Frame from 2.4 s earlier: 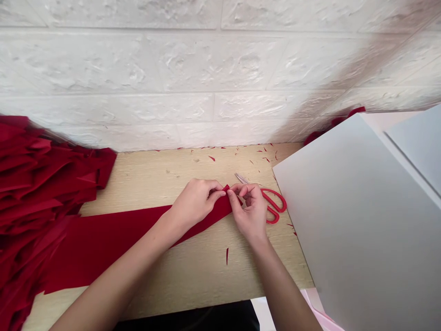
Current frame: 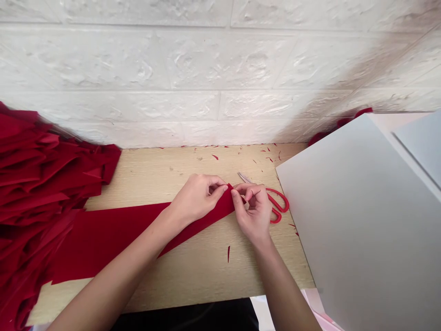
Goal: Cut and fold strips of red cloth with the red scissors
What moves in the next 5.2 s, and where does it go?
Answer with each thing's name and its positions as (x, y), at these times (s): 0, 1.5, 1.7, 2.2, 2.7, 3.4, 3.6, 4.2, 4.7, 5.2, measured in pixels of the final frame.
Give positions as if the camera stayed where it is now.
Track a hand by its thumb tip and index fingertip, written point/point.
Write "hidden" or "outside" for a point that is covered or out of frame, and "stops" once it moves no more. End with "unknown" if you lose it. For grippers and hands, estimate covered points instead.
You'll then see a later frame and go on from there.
long red cloth strip: (127, 229) (120, 231) (121, 231) (122, 230) (122, 230) (120, 231) (120, 231) (118, 233) (123, 232) (123, 233)
left hand: (225, 187)/(229, 193) (221, 192)/(225, 197) (221, 191)/(223, 198) (226, 191)/(226, 195) (222, 190)/(227, 197) (219, 192)/(228, 197) (219, 193)/(229, 199) (222, 190)/(222, 195) (219, 183)/(213, 190) (219, 183)/(211, 190)
right hand: (235, 192)/(245, 200) (231, 193)/(243, 201) (235, 191)/(245, 199) (234, 191)/(245, 199) (234, 189)/(245, 197) (231, 189)/(243, 197) (232, 189)/(243, 197) (232, 192)/(243, 193) (231, 190)/(230, 191) (228, 187)/(224, 191)

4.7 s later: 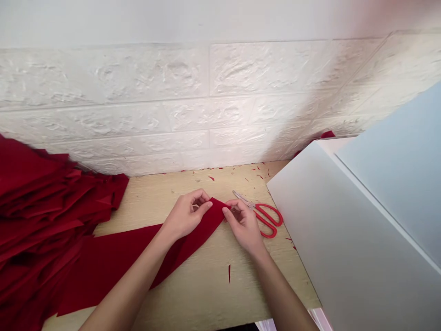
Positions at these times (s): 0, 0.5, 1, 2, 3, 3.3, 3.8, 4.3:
long red cloth strip: (131, 250) (131, 252) (127, 250) (126, 251) (163, 245) (156, 241) (151, 239) (143, 238)
left hand: (213, 202)/(209, 208) (213, 202)/(207, 208) (211, 201)/(206, 205) (214, 207)/(219, 212) (162, 226)/(156, 235) (139, 240)/(136, 242) unknown
right hand: (224, 207)/(224, 208) (221, 205)/(219, 209) (220, 207)/(218, 213) (220, 209)/(222, 214) (226, 203)/(233, 219) (228, 200)/(230, 213) (231, 201)/(234, 212) (234, 204)/(240, 212)

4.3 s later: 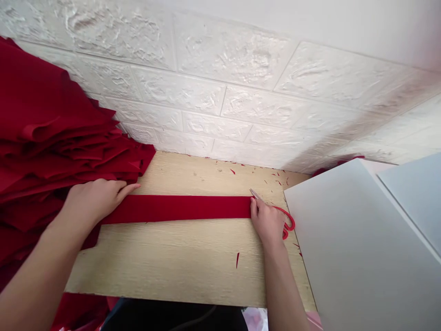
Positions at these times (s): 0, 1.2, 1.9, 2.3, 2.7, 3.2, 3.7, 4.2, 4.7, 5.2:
long red cloth strip: (165, 208) (180, 205) (171, 198) (165, 181) (166, 180) (174, 174) stops
left hand: (136, 185)/(123, 192) (178, 187)/(183, 180) (225, 227)/(227, 203) (201, 190)/(208, 181) (202, 188)/(209, 181) (207, 177)/(213, 174) stops
right hand: (253, 200)/(254, 209) (255, 202)/(254, 209) (253, 195)/(253, 197) (238, 176)/(240, 182) (239, 178)/(240, 185) (239, 176)/(240, 183) (240, 177)/(240, 185) (240, 177)/(240, 185) (242, 178)/(242, 183) (245, 176)/(245, 185)

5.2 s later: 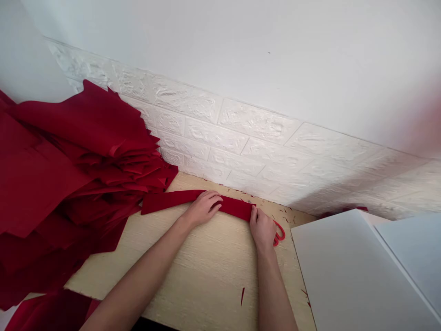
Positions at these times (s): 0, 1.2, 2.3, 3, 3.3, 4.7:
long red cloth strip: (190, 196) (209, 204) (199, 210) (201, 207) (200, 207) (204, 204)
left hand: (219, 204)/(223, 201) (211, 206)/(201, 199) (182, 195)/(170, 204) (176, 191)/(171, 195) (179, 191)/(177, 196) (182, 194)/(184, 189)
right hand: (254, 208)/(253, 216) (264, 211)/(264, 219) stops

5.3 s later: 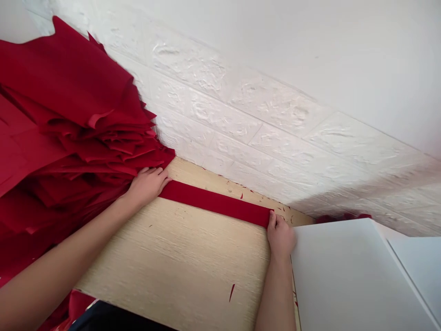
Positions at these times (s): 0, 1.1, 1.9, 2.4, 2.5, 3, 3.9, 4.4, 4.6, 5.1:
long red cloth strip: (201, 198) (170, 211) (167, 213) (156, 213) (157, 213) (155, 217) (156, 217) stops
red-handled scissors: hidden (283, 232) (267, 226) (269, 213) (276, 207) (274, 199) (271, 202) (272, 203) (269, 204) (267, 202)
left hand: (169, 178)/(163, 181) (248, 210)/(245, 203) (239, 197)/(234, 199) (229, 175)/(223, 180) (236, 176)/(229, 181) (246, 189)/(239, 192) (247, 187)/(249, 189) (247, 186)/(246, 193) (250, 191)/(252, 192) (246, 192)/(242, 195)
right hand: (272, 214)/(270, 221) (256, 207)/(254, 218) (275, 233)/(273, 221) (267, 216)/(268, 211) (272, 211)/(274, 205) (260, 192)/(267, 191) (252, 196)/(263, 196) (255, 197)/(263, 199) (252, 197)/(261, 198) (246, 200)/(257, 197)

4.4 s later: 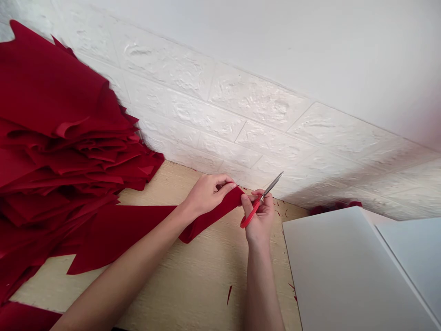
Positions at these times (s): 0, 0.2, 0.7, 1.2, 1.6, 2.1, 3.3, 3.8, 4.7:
long red cloth strip: (142, 223) (141, 224) (144, 222) (144, 220) (149, 220) (150, 218) (170, 245) (174, 242) (164, 237)
red-handled scissors: (260, 200) (258, 201) (255, 199) (258, 198) (261, 199) (265, 202) (258, 204) (256, 203) (249, 201)
left hand: (235, 184)/(235, 191) (238, 189)/(241, 190) (235, 190)/(232, 193) (235, 189)/(232, 193) (232, 186)/(231, 188) (238, 196)/(235, 184) unknown
right hand: (244, 194)/(253, 195) (241, 195)/(250, 195) (236, 199)/(247, 194) (236, 196)/(250, 195) (240, 195)/(252, 195) (246, 195)/(257, 197) (247, 197)/(253, 200) (246, 197)/(251, 199) (238, 197)/(243, 198)

